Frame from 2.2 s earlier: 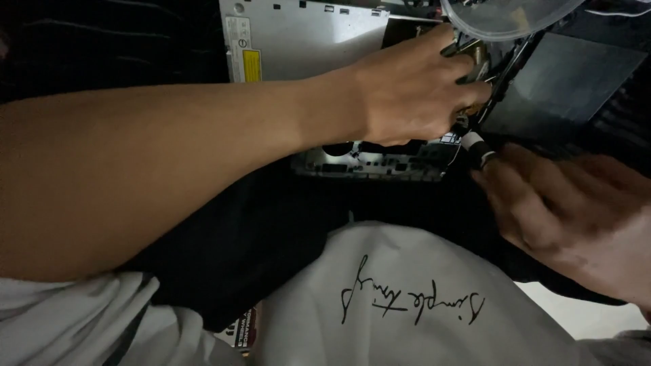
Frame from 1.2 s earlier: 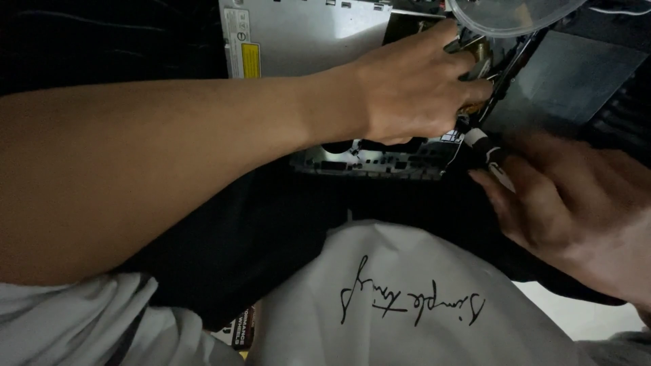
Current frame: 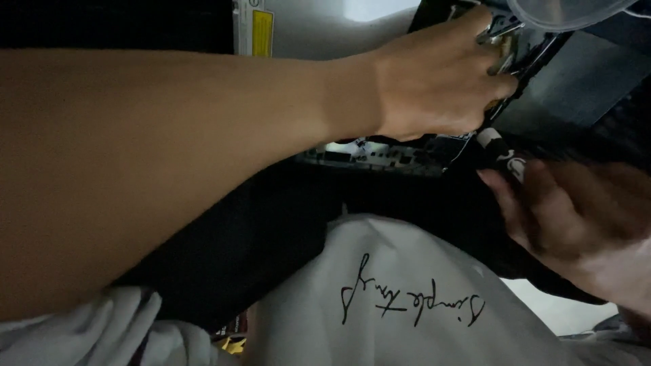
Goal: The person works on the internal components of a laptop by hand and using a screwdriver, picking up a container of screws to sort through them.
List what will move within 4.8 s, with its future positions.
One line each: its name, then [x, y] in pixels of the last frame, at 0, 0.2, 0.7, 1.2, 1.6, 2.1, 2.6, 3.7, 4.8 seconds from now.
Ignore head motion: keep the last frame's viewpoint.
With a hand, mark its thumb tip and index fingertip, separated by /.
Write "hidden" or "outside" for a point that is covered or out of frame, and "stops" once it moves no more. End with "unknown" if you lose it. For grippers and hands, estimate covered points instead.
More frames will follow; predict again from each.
black and white screwdriver: [503, 155] [507, 151] [510, 149] [514, 147] [503, 148] [507, 144] [518, 139] [506, 142] [500, 143]
open silver optical drive with yellow label: [388, 22] [389, 17] [390, 16] [394, 11] [393, 11] [397, 2] [398, 2] [398, 3] [394, 8]
left hand: [431, 122]/[456, 107] [431, 115]/[452, 100] [430, 120]/[456, 103] [429, 115]/[456, 94] [434, 111]/[459, 102] [432, 110]/[466, 92] [430, 111]/[460, 93] [432, 102]/[450, 92] [440, 97]/[458, 93]
right hand: [485, 188]/[533, 173] [489, 182]/[540, 175] [488, 181]/[548, 170] [476, 185]/[560, 211] [488, 177]/[540, 182] [515, 188]/[510, 164] [500, 163]/[554, 166] [503, 177]/[527, 168] [485, 172]/[515, 157]

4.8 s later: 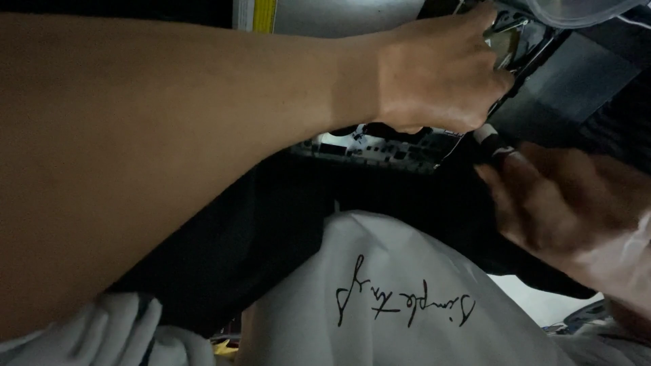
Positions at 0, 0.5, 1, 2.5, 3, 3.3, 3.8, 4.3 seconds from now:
black and white screwdriver: [496, 148] [496, 147] [507, 147] [500, 144] [510, 142] [521, 139] [511, 149] [515, 144]
open silver optical drive with yellow label: [397, 8] [400, 6] [399, 4] [397, 5] [399, 4] outside outside outside
left hand: [437, 100]/[455, 97] [426, 106]/[445, 100] [435, 96]/[444, 90] [431, 101]/[451, 98] [427, 99]/[447, 98] [438, 93]/[446, 88] [439, 83]/[457, 99] [434, 94]/[434, 101]
right hand: [480, 176]/[510, 164] [519, 180]/[502, 170] [485, 176]/[537, 160] [481, 169]/[503, 169] [492, 162]/[537, 154] [505, 171]/[559, 148] [498, 185]/[526, 187] [501, 167]/[565, 173]

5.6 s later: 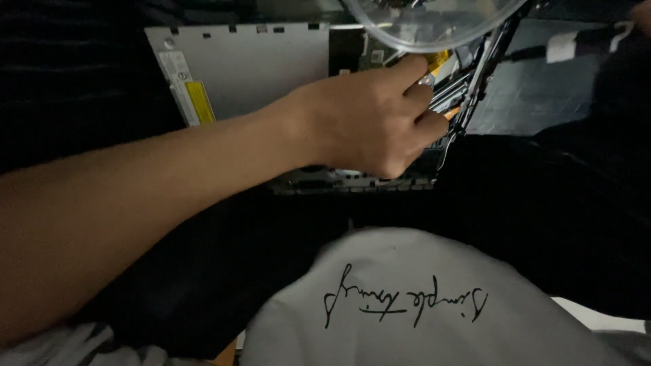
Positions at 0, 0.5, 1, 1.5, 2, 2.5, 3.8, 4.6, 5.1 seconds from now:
black and white screwdriver: hidden [568, 78] [557, 81] [498, 156] [479, 158] [470, 166] [433, 101] [432, 115] [430, 119]
open silver optical drive with yellow label: [317, 77] [314, 90] [314, 84] [321, 80] [316, 86] [316, 85] [332, 81] [330, 89] [329, 92]
left hand: [432, 126]/[400, 114] [422, 105]/[416, 113] [426, 116]/[439, 118] [434, 127]/[442, 119] [386, 144]/[428, 122] [395, 141]/[429, 123] [396, 106]/[393, 90] [392, 117]/[395, 109] [390, 118]/[396, 112]

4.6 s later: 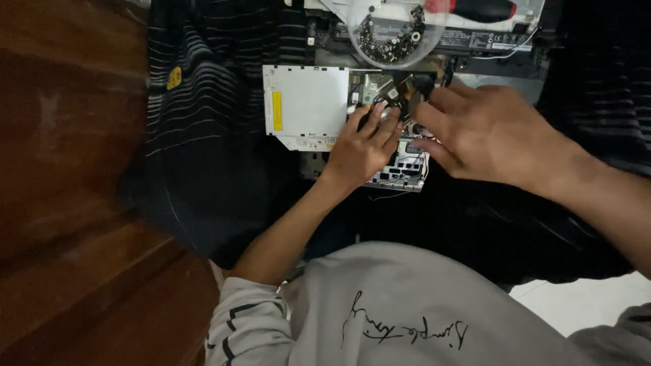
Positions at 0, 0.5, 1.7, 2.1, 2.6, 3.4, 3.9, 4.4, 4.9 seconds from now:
left hand: [397, 131]/[399, 125] [395, 132]/[399, 127] [394, 128]/[392, 129] [392, 122]/[394, 120] [393, 126]/[393, 123] [387, 121]/[387, 123] [382, 118]/[378, 132] stops
right hand: [419, 143]/[430, 120] [412, 138]/[440, 134] [422, 155]/[424, 131] [443, 152]/[416, 141] [413, 146]/[419, 132] [437, 155]/[424, 139] [430, 148]/[423, 136] [428, 144]/[416, 124] [431, 144]/[417, 121]

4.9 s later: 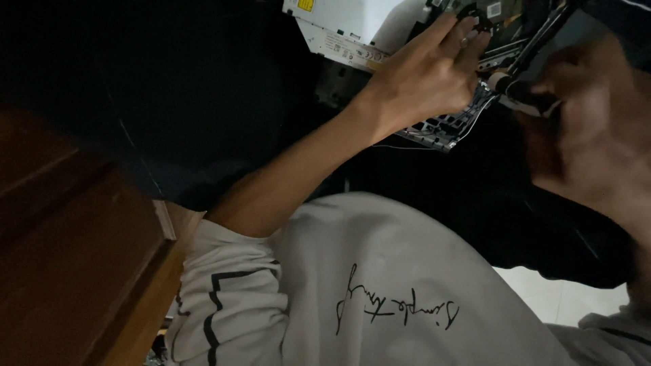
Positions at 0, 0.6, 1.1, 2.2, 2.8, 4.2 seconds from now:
black and white screwdriver: [516, 91] [519, 86] [525, 90] [548, 89] [548, 94] [521, 94]
left hand: [457, 53]/[451, 67] [459, 62]/[455, 66] [458, 57]/[462, 66] [458, 68]/[465, 70] [458, 69]/[466, 73] [460, 73]/[466, 71]
right hand: [532, 109]/[548, 74] [520, 100]/[537, 61] [535, 116]/[534, 77] [516, 103]/[574, 52] [557, 121]/[556, 62] [522, 113]/[537, 87]

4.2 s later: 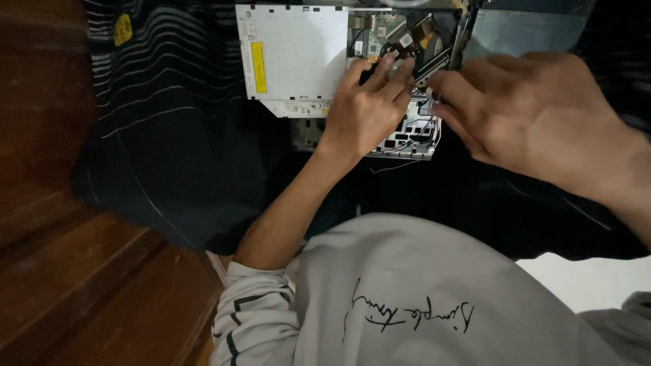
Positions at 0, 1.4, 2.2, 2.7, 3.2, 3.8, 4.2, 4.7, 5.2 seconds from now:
black and white screwdriver: [434, 94] [456, 91] [464, 91] [462, 91] [460, 91] [455, 95] [450, 95] [446, 82] [451, 67]
left hand: [404, 86]/[409, 83] [399, 90]/[407, 83] [410, 104]/[410, 81] [406, 92]/[406, 93] [410, 91]/[407, 93] stops
right hand: [441, 109]/[446, 84] [455, 104]/[452, 64] [463, 102]/[465, 68] [457, 105]/[463, 65] [454, 106]/[463, 66] [452, 110]/[450, 73] [447, 106]/[449, 74] [468, 113]/[436, 84] [446, 123]/[438, 76]

